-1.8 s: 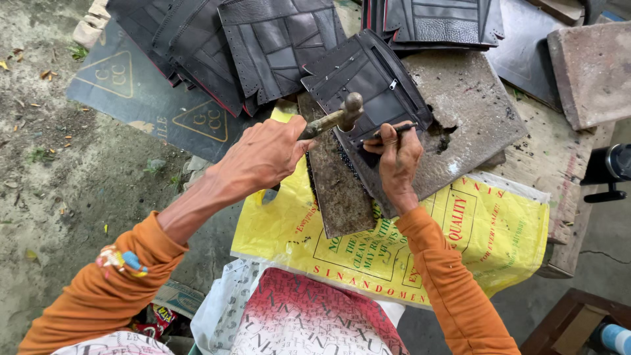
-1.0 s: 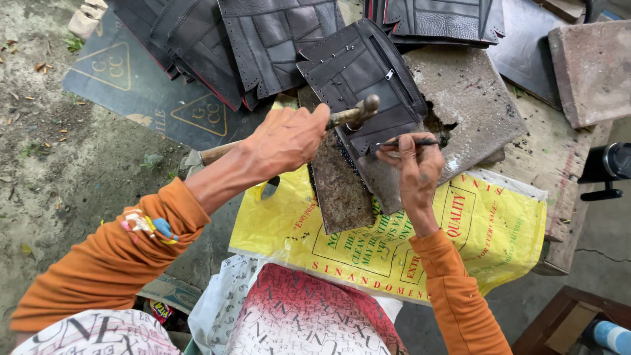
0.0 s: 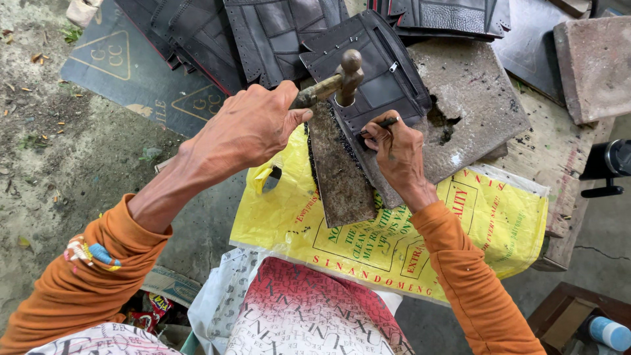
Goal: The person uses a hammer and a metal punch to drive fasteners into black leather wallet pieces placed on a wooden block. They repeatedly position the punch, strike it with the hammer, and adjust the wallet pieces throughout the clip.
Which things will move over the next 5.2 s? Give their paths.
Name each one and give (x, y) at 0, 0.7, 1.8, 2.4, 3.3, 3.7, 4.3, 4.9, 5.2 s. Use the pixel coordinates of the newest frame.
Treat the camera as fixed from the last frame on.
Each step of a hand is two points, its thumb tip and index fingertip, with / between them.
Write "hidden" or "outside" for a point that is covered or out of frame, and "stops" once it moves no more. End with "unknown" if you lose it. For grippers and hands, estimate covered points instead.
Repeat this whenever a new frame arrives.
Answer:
ball-peen hammer with wooden handle: (317, 93) (343, 105) (384, 75) (331, 123) (384, 101) (387, 60) (318, 111) (343, 89) (367, 77)
thin dark metal punch: (379, 127) (378, 127) (372, 126) (386, 129) (379, 129) (374, 127) (440, 93) (499, 179) (480, 173)
black leather wallet piece with zipper: (367, 78) (367, 78) (367, 78) (367, 78) (367, 78) (367, 78) (364, 88) (393, 132) (403, 125)
left hand: (310, 114)/(279, 111) (334, 128)/(307, 117) (375, 107)/(358, 100) (316, 138)/(303, 130) (374, 130)/(347, 120) (379, 103)/(359, 92) (329, 126)/(324, 130) (343, 129)/(334, 111) (365, 107)/(356, 90)
right hand: (369, 124)/(372, 129) (371, 126)/(367, 127) (368, 128)/(369, 131) (380, 126)/(378, 133) (375, 130)/(373, 133) (371, 131)/(372, 128) (430, 81)/(432, 95) (496, 169)/(485, 172) (484, 169)/(476, 173)

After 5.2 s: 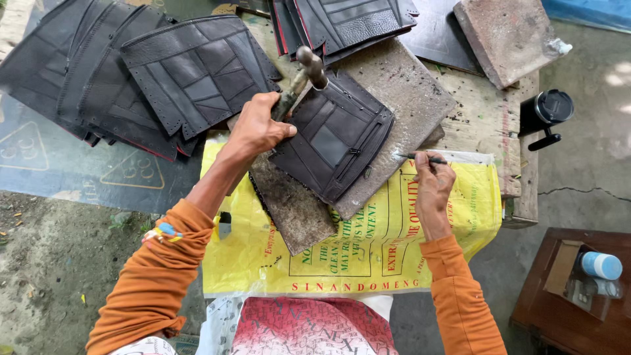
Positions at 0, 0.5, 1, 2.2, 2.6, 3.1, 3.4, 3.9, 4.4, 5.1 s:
ball-peen hammer with wooden handle: (287, 102) (277, 93) (299, 86) (313, 85) (311, 86) (318, 85) (299, 86) (307, 81) (308, 81) (254, 82)
thin dark metal punch: (422, 158) (367, 159) (347, 148) (342, 146) (346, 147) (337, 145) (342, 139) (334, 137) (312, 135) (308, 133)
black leather wallet piece with zipper: (330, 136) (331, 134) (328, 126) (334, 124) (338, 125) (337, 124) (335, 123) (339, 122) stops
left hand: (293, 129)/(281, 115) (278, 120)/(271, 117) (299, 123)/(289, 108) (293, 99)/(293, 93) (296, 108)/(293, 100) (298, 97)/(300, 95) (297, 122)/(289, 93) (296, 107)/(290, 96) (294, 107)/(291, 96) (265, 104)/(241, 107)
right hand: (424, 154)/(419, 159) (363, 156)/(357, 158) (346, 142)/(341, 146) (343, 139)/(337, 144) (348, 137)/(344, 145) (338, 135)/(334, 142) (345, 131)/(339, 139) (332, 129)/(330, 135) (303, 132)/(304, 137) (300, 132)/(306, 137)

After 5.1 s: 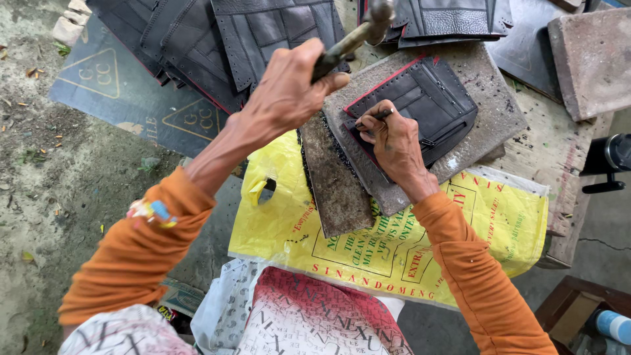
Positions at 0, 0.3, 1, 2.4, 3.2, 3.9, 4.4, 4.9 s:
ball-peen hammer with wooden handle: (340, 51) (323, 77) (376, 68) (364, 69) (365, 72) (333, 49) (350, 85) (382, 26)
thin dark metal punch: (374, 118) (375, 118) (369, 113) (387, 117) (381, 118) (378, 114) (374, 114) (369, 118)
left hand: (345, 78)/(317, 75) (329, 102)/(294, 105) (361, 103)/(339, 96) (362, 107)/(353, 83) (359, 104)/(350, 86) (336, 70)/(307, 81) (343, 109)/(321, 105) (370, 71)/(355, 60)
right hand: (366, 115)/(369, 122) (365, 115)/(366, 122) (360, 115)/(366, 120) (383, 111)/(380, 118) (373, 112)/(371, 120) (371, 111)/(372, 119) (363, 112)/(369, 118) (359, 120)/(367, 121)

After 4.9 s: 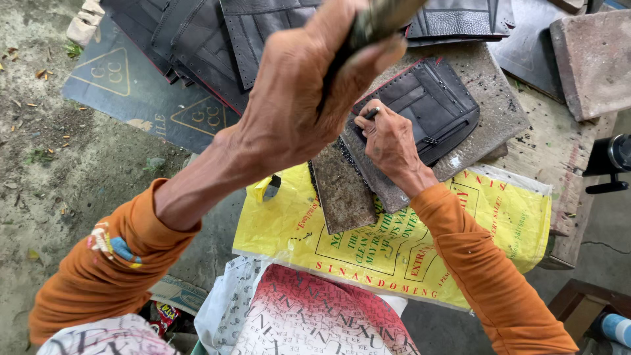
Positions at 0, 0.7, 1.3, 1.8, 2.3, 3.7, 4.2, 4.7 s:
ball-peen hammer with wooden handle: (380, 20) (332, 113) (327, 94) (364, 86) (381, 68) (364, 87) (380, 38) (339, 122)
thin dark metal punch: (370, 115) (388, 113) (378, 120) (374, 119) (374, 118) (379, 127) (377, 123) (395, 120)
left hand: (367, 65)/(353, 55) (323, 128)/(303, 119) (321, 113)/(300, 108) (349, 113)/(323, 108) (383, 100)/(355, 86) (348, 112)/(329, 111) (376, 81)/(353, 73) (331, 138)/(311, 132)
right hand: (359, 118)/(367, 118) (384, 106)/(382, 113) (371, 118)/(372, 122) (363, 118)/(372, 123) (366, 121)/(367, 115) (370, 122)/(377, 129) (367, 123)/(374, 124) (388, 115)/(387, 123)

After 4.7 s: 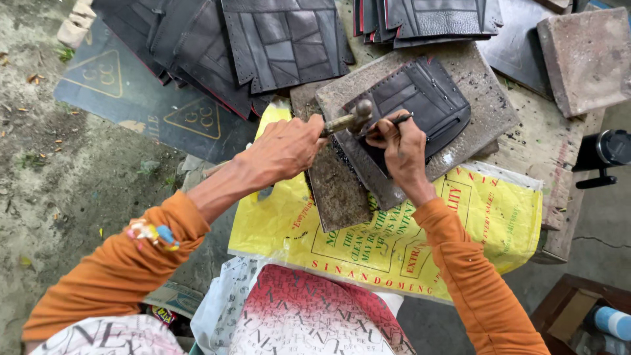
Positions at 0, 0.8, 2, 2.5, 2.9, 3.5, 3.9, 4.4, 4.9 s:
ball-peen hammer with wooden handle: (335, 125) (334, 106) (351, 106) (365, 106) (379, 114) (357, 123) (342, 122) (342, 133) (346, 121)
thin dark metal punch: (389, 123) (383, 132) (388, 130) (385, 133) (380, 138) (391, 135) (396, 142) (408, 140) (391, 139)
left hand: (327, 141)/(308, 135) (326, 124)/(301, 121) (337, 132)/(314, 122) (348, 129)/(329, 118) (366, 127)/(344, 122) (339, 144)/(318, 136) (330, 143)/(307, 134) (328, 146)/(313, 137) (337, 138)/(316, 132)
right hand: (383, 119)/(382, 126) (375, 128)/(376, 134) (379, 129)/(381, 136) (376, 130)/(379, 137) (369, 135)/(376, 136) (380, 133)/(382, 138) (389, 140)/(387, 146) (407, 133)/(402, 139) (384, 137)/(384, 142)

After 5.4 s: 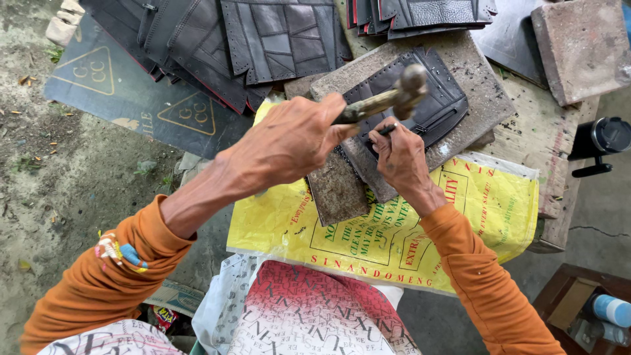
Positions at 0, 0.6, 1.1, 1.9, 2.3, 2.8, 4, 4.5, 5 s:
ball-peen hammer with wooden handle: (367, 106) (376, 110) (359, 103) (368, 56) (347, 42) (344, 30) (340, 24) (320, 122) (318, 104)
thin dark metal punch: (382, 132) (381, 135) (384, 128) (409, 126) (389, 118) (366, 115) (354, 116) (375, 117) (370, 122)
black leather wallet piece with zipper: (406, 106) (406, 106) (406, 106) (401, 93) (383, 88) (380, 85) (383, 92) stops
left hand: (352, 130)/(330, 121) (362, 125)/(338, 118) (335, 128)/(322, 129) (352, 89)/(345, 74) (332, 73)/(326, 62) (329, 58)/(323, 51) (348, 70)/(329, 62) (309, 139)/(292, 136) (308, 126)/(284, 125)
right hand: (373, 131)/(379, 134) (370, 133)/(376, 137) (375, 134)/(383, 138) (407, 119)/(403, 124) (383, 114)/(380, 116) (360, 113)/(359, 119) (346, 118)/(354, 117) (370, 112)/(368, 120) (363, 121)/(363, 126)

